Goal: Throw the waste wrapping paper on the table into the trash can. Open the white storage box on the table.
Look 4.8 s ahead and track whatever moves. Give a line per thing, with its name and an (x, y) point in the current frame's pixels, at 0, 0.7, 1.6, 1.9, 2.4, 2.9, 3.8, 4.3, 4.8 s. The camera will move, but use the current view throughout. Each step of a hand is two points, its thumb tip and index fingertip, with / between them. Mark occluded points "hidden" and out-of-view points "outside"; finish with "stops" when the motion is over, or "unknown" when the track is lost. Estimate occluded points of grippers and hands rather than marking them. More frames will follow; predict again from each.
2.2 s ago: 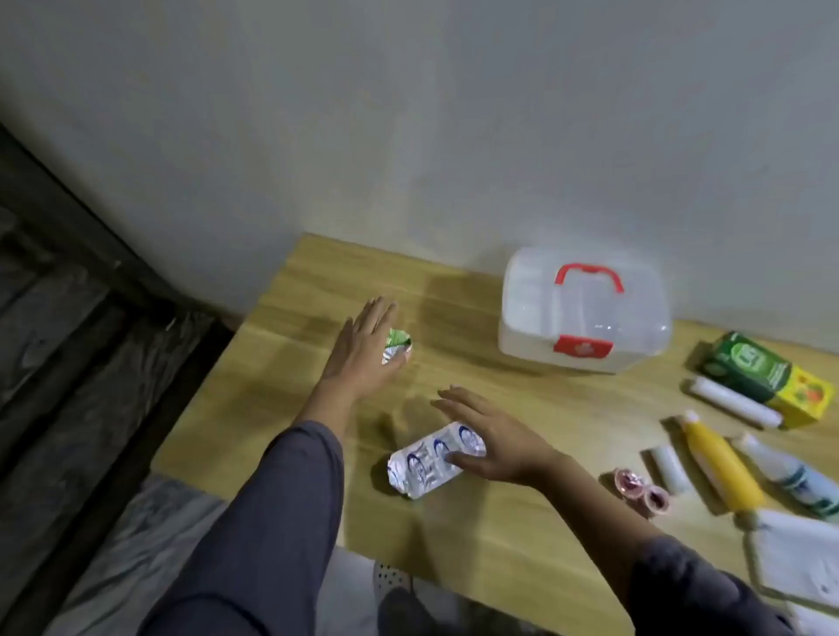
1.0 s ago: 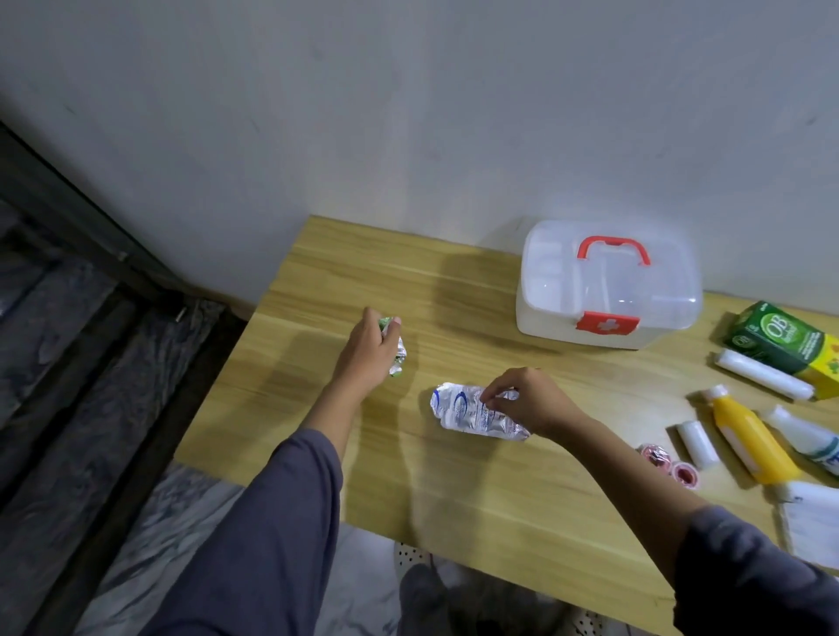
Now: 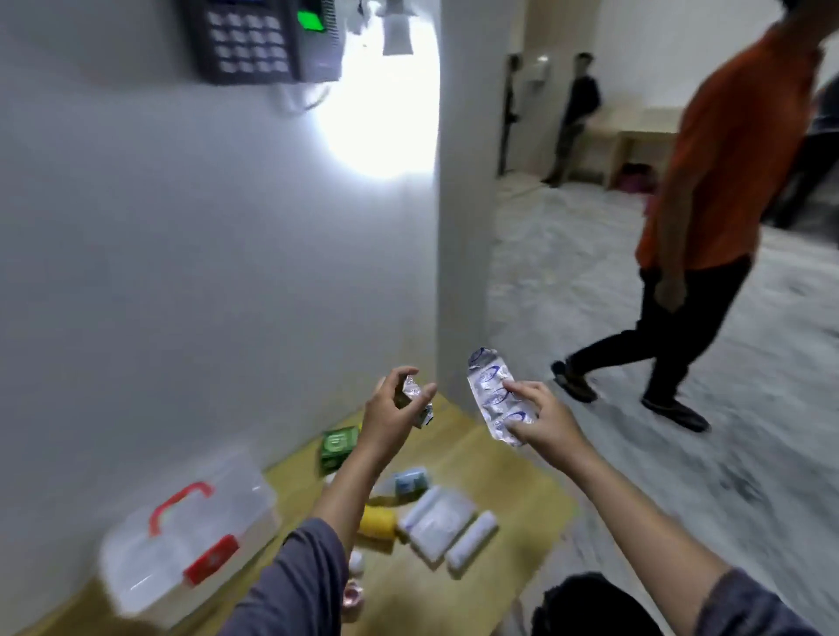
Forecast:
small green and silver wrapper: (417, 400) (676, 547) outside hidden hidden hidden hidden hidden hidden
silver and blue foil wrapper: (499, 396) (735, 598) outside outside hidden hidden hidden hidden hidden
storage box lid with red handle: (187, 531) (187, 531) (187, 531) (187, 531) (187, 531) (187, 531) (187, 531) (185, 554) (159, 545)
left hand: (436, 390)/(424, 379) (702, 557)/(680, 523) outside/(591, 618) (654, 624)/(634, 578) (592, 446)/(569, 404) (287, 475)/(259, 438) (197, 588)/(127, 558) (195, 595)/(124, 568) (187, 586)/(98, 575)
right hand: (506, 427)/(499, 385) (742, 633)/(739, 597) outside outside/(703, 631) (633, 461)/(641, 430) (343, 459)/(336, 423) (228, 556)/(203, 508) (214, 587)/(195, 562) (182, 533)/(163, 519)

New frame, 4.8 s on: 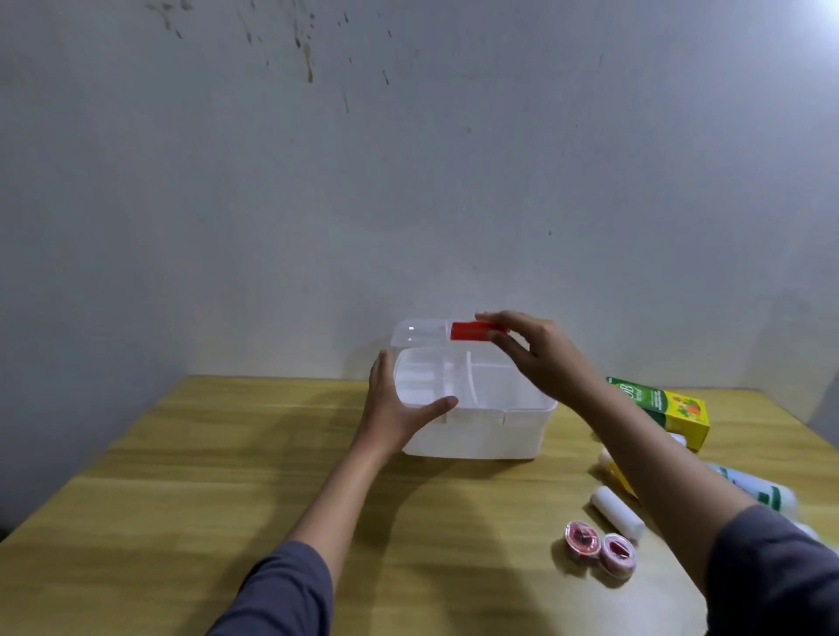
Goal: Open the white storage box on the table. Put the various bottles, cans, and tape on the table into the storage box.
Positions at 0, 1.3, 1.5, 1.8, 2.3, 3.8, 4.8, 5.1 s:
storage box lid with red handle: (465, 333) (470, 305) stops
green and yellow carton: (662, 410) (662, 410) (662, 410) (662, 410) (647, 404) (499, 400) (490, 404) (490, 406)
left hand: (459, 398)/(400, 350) (444, 415)/(395, 367) (454, 424)/(406, 377) (448, 419)/(393, 369) (450, 418)/(394, 369) (450, 421)/(405, 370) stops
right hand: (488, 334)/(475, 316) (538, 317)/(534, 308) (539, 317)/(534, 311) (549, 339)/(556, 325) (614, 412)/(628, 377) (482, 410)/(480, 372) (485, 422)/(470, 389) (484, 420)/(470, 389)

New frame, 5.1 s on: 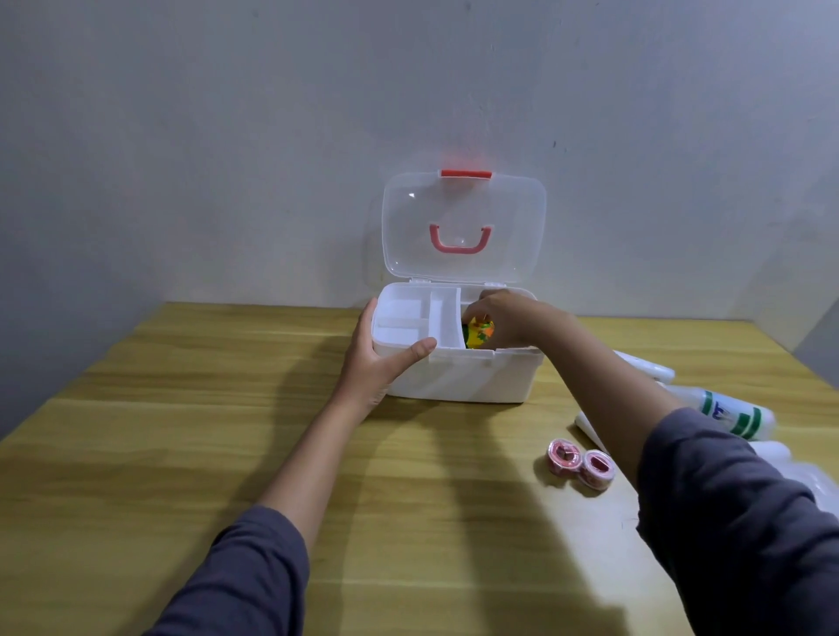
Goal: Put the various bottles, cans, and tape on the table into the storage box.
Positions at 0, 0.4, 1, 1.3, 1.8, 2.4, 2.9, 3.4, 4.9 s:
flat white gauze packet: (810, 481) (810, 481) (810, 481) (758, 498) (722, 414) (490, 313) (481, 324) stops
left hand: (436, 343)/(388, 295) (438, 342)/(388, 293) (439, 337)/(391, 306) (430, 336)/(390, 307) (431, 338)/(388, 305) (441, 340)/(388, 305) (441, 341)/(390, 301) (429, 340)/(383, 300) (450, 347)/(412, 297)
right hand: (473, 346)/(459, 317) (476, 343)/(467, 317) (722, 485)/(707, 431) (754, 529)/(725, 459) (698, 446)/(687, 374) (480, 337)/(475, 291) (475, 347)/(471, 305) (468, 348)/(455, 312) (569, 318)/(561, 297)

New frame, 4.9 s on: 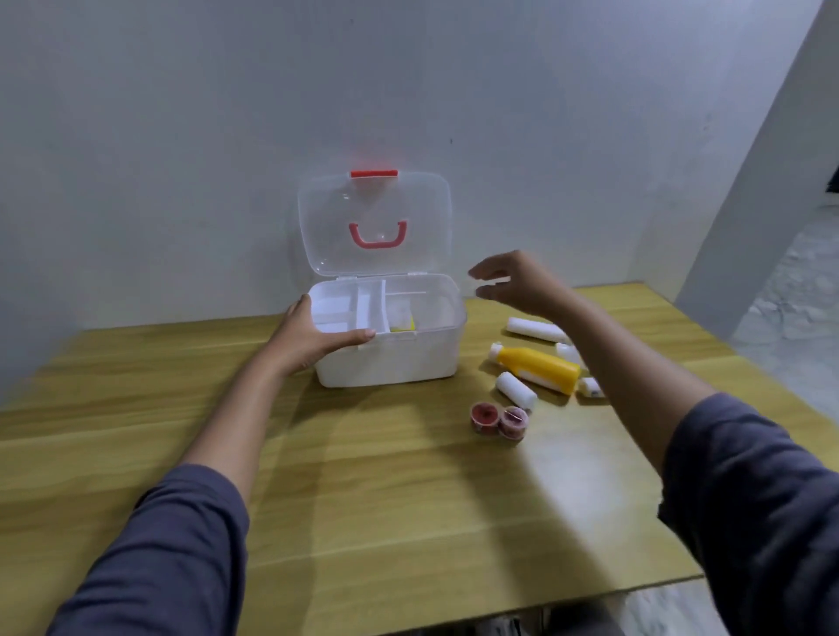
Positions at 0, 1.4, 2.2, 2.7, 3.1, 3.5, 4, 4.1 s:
yellow bottle with white cap: (537, 367) (402, 318) stops
white bottle with green label: (569, 353) (569, 353) (581, 336) (452, 280) (428, 309) (437, 310) stops
pair of long white bandage rolls: (715, 464) (715, 464) (715, 464) (715, 464) (715, 464) (715, 464) (680, 472) (656, 468)
right hand: (478, 295)/(471, 278) (388, 313)/(401, 312) (587, 348)/(590, 339) (443, 287)/(457, 262) (421, 310)/(435, 301) (512, 336)/(516, 311) (646, 460)/(638, 410) (623, 458)/(607, 405)

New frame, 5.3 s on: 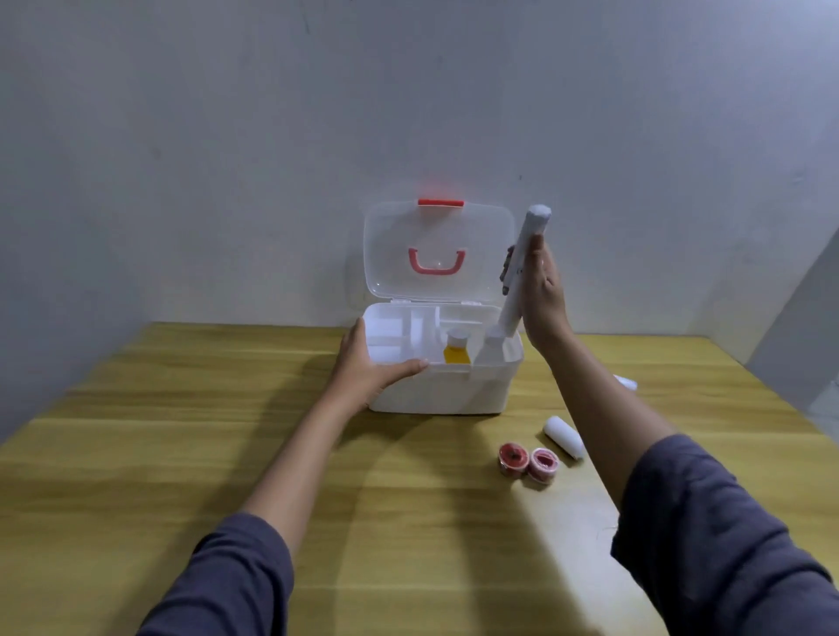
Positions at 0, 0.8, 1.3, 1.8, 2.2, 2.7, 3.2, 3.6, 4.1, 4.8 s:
pair of long white bandage rolls: (524, 269) (507, 305) (512, 310) (510, 337) (510, 337) (510, 337) (510, 337) hidden hidden hidden
long white bandage roll: (625, 383) (625, 383) (625, 383) (625, 383) (625, 383) (579, 364) (576, 388) (488, 291) (378, 324) (419, 336)
short white bandage roll: (565, 437) (565, 437) (565, 437) (565, 437) (562, 425) (584, 378) (578, 401) (496, 311) (384, 347) (385, 352)
right hand: (534, 237)/(511, 259) (491, 320)/(493, 298) (497, 313)/(504, 301) (516, 321)/(510, 312) (556, 419)/(558, 387) (578, 373)/(587, 352) (572, 398)/(581, 384) (475, 307)/(486, 277) (378, 351)/(386, 311) (437, 321)/(435, 312)

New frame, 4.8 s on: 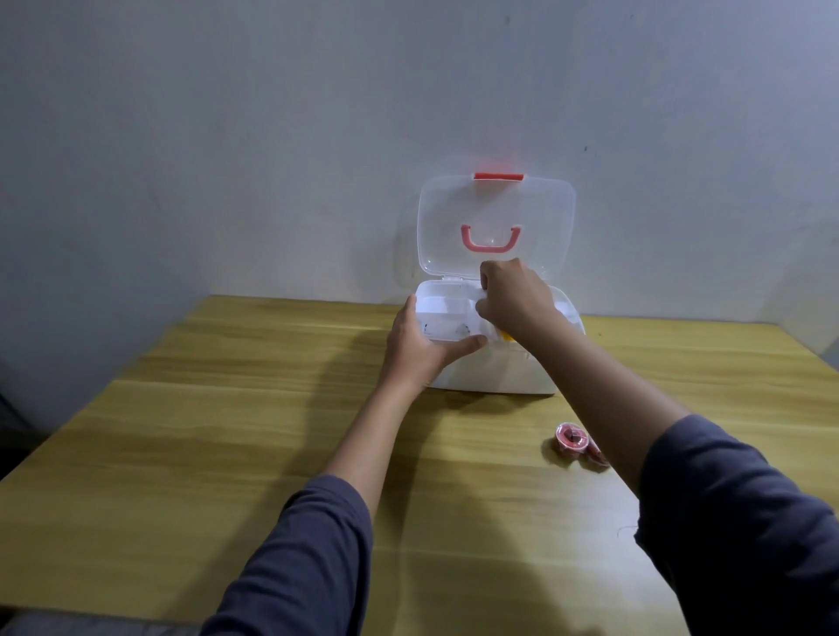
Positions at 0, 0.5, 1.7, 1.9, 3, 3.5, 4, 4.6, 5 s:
red tape roll: (570, 439) (570, 439) (570, 439) (570, 439) (477, 285) (437, 297) (439, 301) stops
red and white tape roll: (596, 452) (596, 452) (596, 452) (596, 452) (493, 284) hidden hidden hidden (456, 301)
right hand: (493, 299)/(491, 290) (468, 325)/(479, 315) (552, 308)/(551, 285) (583, 403)/(583, 393) (468, 284)/(477, 280) (431, 296)/(442, 293) (430, 298)/(445, 292) (432, 296)/(456, 290) (447, 307)/(439, 297)

